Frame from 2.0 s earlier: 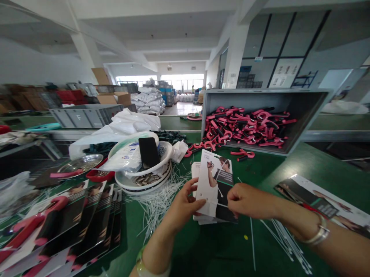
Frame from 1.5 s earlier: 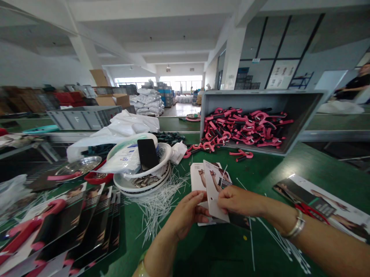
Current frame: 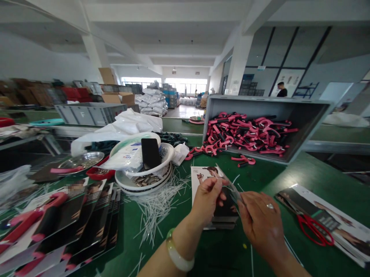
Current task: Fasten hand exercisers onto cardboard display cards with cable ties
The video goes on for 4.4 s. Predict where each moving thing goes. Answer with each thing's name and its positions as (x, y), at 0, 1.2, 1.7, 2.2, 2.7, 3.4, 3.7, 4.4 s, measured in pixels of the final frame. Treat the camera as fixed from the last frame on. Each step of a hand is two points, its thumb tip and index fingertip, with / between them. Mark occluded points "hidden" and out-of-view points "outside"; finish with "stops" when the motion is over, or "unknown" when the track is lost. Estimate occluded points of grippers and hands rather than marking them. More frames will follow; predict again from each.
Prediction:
printed cardboard display card: (230, 187) (223, 190) (221, 185) (218, 179) (215, 183) (211, 188) stops
pink and black hand exerciser: (244, 161) (244, 161) (244, 161) (244, 161) (241, 156) (207, 183) (210, 185) (210, 186)
white cable tie: (225, 187) (213, 202) (212, 201) (211, 201) (211, 201) hidden hidden hidden
left hand: (223, 181)/(226, 185) (217, 204)/(216, 200) (197, 191)/(195, 188) (203, 190)/(194, 177) unknown
right hand: (241, 203)/(237, 196) (224, 218)/(219, 210) (208, 214)/(204, 208) (246, 168)/(240, 162) (246, 165)/(242, 162) (231, 202)/(217, 201) (221, 193)/(213, 186) (212, 183)/(212, 186)

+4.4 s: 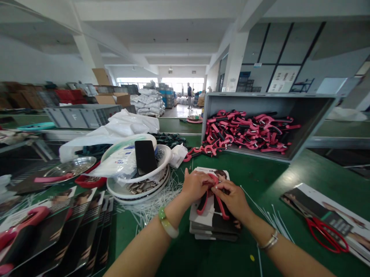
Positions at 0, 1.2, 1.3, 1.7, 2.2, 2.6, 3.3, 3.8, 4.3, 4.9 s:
left hand: (211, 183)/(215, 184) (213, 186)/(214, 187) (212, 184)/(213, 186) (212, 182)/(215, 184) (208, 191)/(210, 185) (215, 187)/(209, 185) (186, 187)/(182, 183) (194, 202)/(198, 200) stops
right hand: (213, 188)/(213, 192) (210, 190)/(215, 192) (210, 189)/(213, 190) (213, 186)/(210, 188) (215, 187)/(211, 190) (218, 196)/(214, 199) (220, 219)/(218, 217) (202, 201)/(203, 203) stops

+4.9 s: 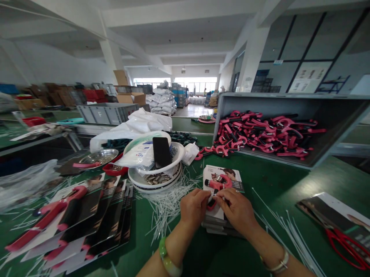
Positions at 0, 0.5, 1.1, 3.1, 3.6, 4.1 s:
printed cardboard display card: (223, 191) (223, 191) (223, 191) (249, 207) (244, 205) (242, 203)
pink and black hand exerciser: (219, 187) (219, 187) (219, 187) (236, 196) stops
red-handled scissors: (339, 239) (339, 239) (339, 239) (339, 234) (265, 219) (270, 214)
left hand: (207, 195)/(211, 195) (213, 197)/(216, 197) (216, 198)/(218, 198) (226, 197)/(223, 192) (228, 194)/(227, 201) (230, 192)/(226, 201)
right hand: (216, 196)/(216, 199) (216, 198)/(215, 198) (224, 195)/(223, 199) (345, 237)/(340, 233) (260, 231)/(250, 214) (254, 201)/(257, 213)

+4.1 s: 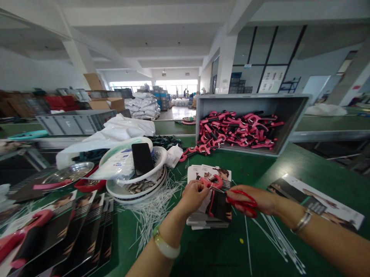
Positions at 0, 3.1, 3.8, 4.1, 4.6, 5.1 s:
printed cardboard display card: (213, 195) (43, 233) stops
pink and black hand exerciser: (211, 189) (31, 224) stops
red-handled scissors: (238, 200) (299, 212) stops
left hand: (209, 187)/(206, 197) (149, 202)/(147, 195) (195, 190)/(187, 189) (197, 194)/(189, 193) (198, 198)/(190, 198) (201, 203)/(193, 192)
right hand: (226, 191)/(231, 202) (240, 193)/(242, 189) (239, 191)/(240, 187) (233, 189)/(235, 186) (245, 185)/(247, 188) (245, 184)/(246, 188)

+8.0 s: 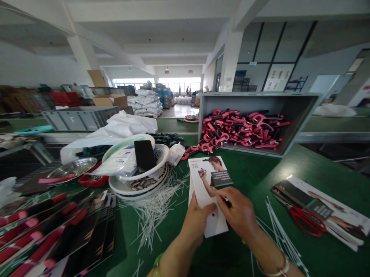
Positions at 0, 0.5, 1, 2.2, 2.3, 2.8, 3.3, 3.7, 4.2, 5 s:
printed cardboard display card: (212, 192) (225, 200) (195, 189) (214, 196) (217, 196) (219, 200) (212, 197) (208, 195) stops
white cable tie: (216, 202) (206, 192) (198, 184) (206, 188) (206, 188) (211, 189) hidden hidden hidden hidden
white cable tie: hidden hidden hidden hidden hidden hidden (246, 209) (244, 208) (248, 209) (223, 201)
left hand: (217, 203)/(206, 186) (215, 209)/(211, 190) (192, 198)/(194, 191) (202, 203)/(204, 190) (204, 204)/(206, 190) (213, 205)/(210, 195) unknown

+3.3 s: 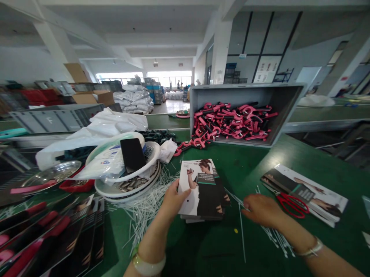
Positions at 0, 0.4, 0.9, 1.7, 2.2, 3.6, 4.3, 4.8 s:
printed cardboard display card: (203, 192) (200, 190) (200, 190) (200, 190) (201, 187) (202, 177) (209, 172) (192, 179)
white cable tie: (237, 200) (235, 199) (239, 200) (213, 195) (220, 196) (199, 186) (214, 185) (200, 180)
right hand: (245, 205)/(247, 208) (246, 212)/(243, 210) (254, 218)/(250, 221) (225, 188)/(230, 189) (229, 192)/(233, 193) (214, 196)/(210, 185) (223, 189)/(218, 182) (212, 198)/(204, 190)

